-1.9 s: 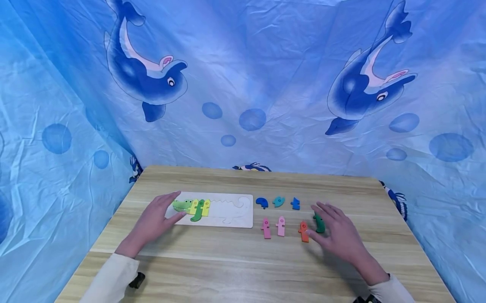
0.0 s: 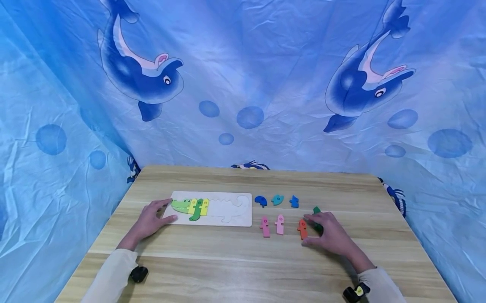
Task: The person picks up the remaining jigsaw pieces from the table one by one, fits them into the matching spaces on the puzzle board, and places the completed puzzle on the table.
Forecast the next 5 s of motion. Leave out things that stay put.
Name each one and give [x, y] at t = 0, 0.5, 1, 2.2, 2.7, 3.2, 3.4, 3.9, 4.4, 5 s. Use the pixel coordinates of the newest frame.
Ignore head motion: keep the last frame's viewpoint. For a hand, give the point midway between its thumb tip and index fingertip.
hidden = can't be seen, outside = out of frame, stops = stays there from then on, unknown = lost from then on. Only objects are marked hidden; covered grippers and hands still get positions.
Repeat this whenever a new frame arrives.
orange puzzle piece: [303, 230] [303, 230] [303, 229] [301, 224] [293, 215] [279, 204] [274, 200] [256, 192] [241, 187] [226, 189]
right hand: [300, 231] [299, 232] [298, 232] [296, 228] [288, 217] [275, 208] [269, 203] [251, 194] [235, 189] [220, 191]

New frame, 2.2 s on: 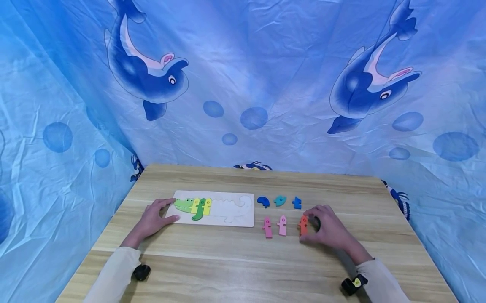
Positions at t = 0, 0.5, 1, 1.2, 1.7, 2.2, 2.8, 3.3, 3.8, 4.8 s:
orange puzzle piece: [304, 226] [296, 216] [283, 205] [277, 200] [260, 192] [245, 187] [230, 189] [220, 196] [216, 201] [213, 206]
right hand: [298, 229] [291, 218] [278, 208] [272, 204] [254, 194] [238, 189] [223, 191] [214, 197] [208, 203] [207, 209]

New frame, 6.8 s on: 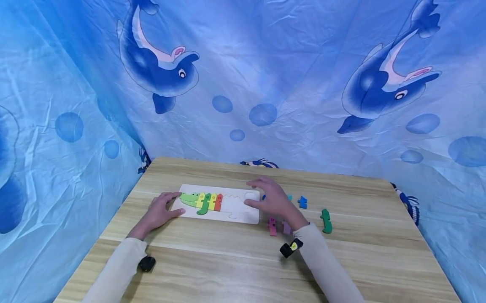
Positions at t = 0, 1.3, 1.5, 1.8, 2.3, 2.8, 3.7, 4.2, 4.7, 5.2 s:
light pink puzzle piece: [287, 227] [287, 227] [287, 227] [287, 227] [287, 227] [287, 227] [288, 224] [288, 219] [281, 211] [272, 205]
right hand: [241, 193] [286, 211] [286, 217] [285, 222] [283, 226] [282, 226] [282, 228] [282, 223] [275, 214] [267, 207]

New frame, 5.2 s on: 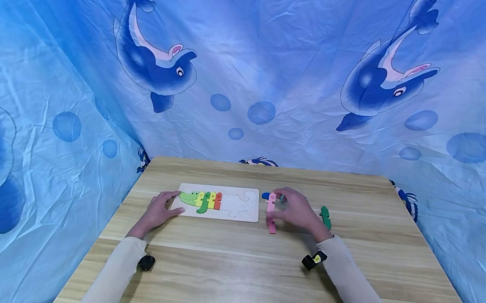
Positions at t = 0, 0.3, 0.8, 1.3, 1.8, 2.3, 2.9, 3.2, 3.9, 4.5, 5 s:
light pink puzzle piece: [271, 203] [264, 200] [255, 197] [243, 193] [237, 194] [232, 195] [228, 198] [225, 199] stops
right hand: [266, 205] [259, 203] [249, 198] [237, 195] [231, 195] [225, 196] [220, 198] [218, 199] [217, 203] [217, 204] [220, 200]

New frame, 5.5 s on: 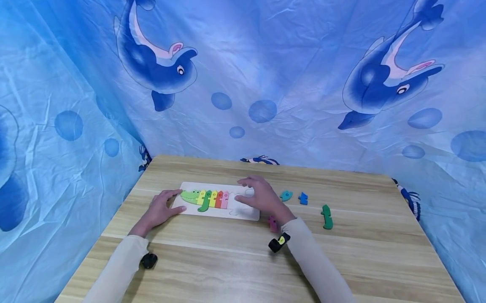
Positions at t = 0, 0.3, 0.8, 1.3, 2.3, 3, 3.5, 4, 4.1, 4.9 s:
dark pink puzzle piece: [273, 224] [273, 224] [273, 224] [273, 224] [273, 224] [273, 222] [274, 220] [268, 213] [267, 210] [256, 196]
right hand: [232, 192] [245, 193] [262, 198] [265, 207] [266, 221] [267, 224] [267, 223] [262, 212] [261, 210] [250, 197]

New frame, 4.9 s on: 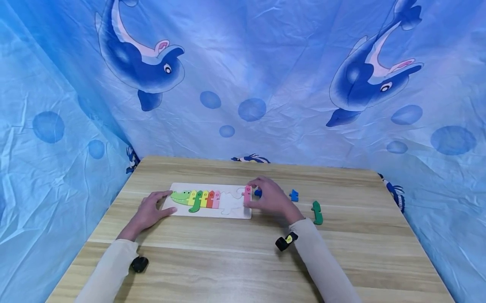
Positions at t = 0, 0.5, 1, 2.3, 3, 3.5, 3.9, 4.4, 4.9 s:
dark pink puzzle piece: [248, 195] [239, 191] [231, 190] [223, 198] stops
right hand: [241, 196] [233, 191] [224, 190] [216, 198] [215, 201] [215, 202] [216, 199] [226, 192] [251, 189]

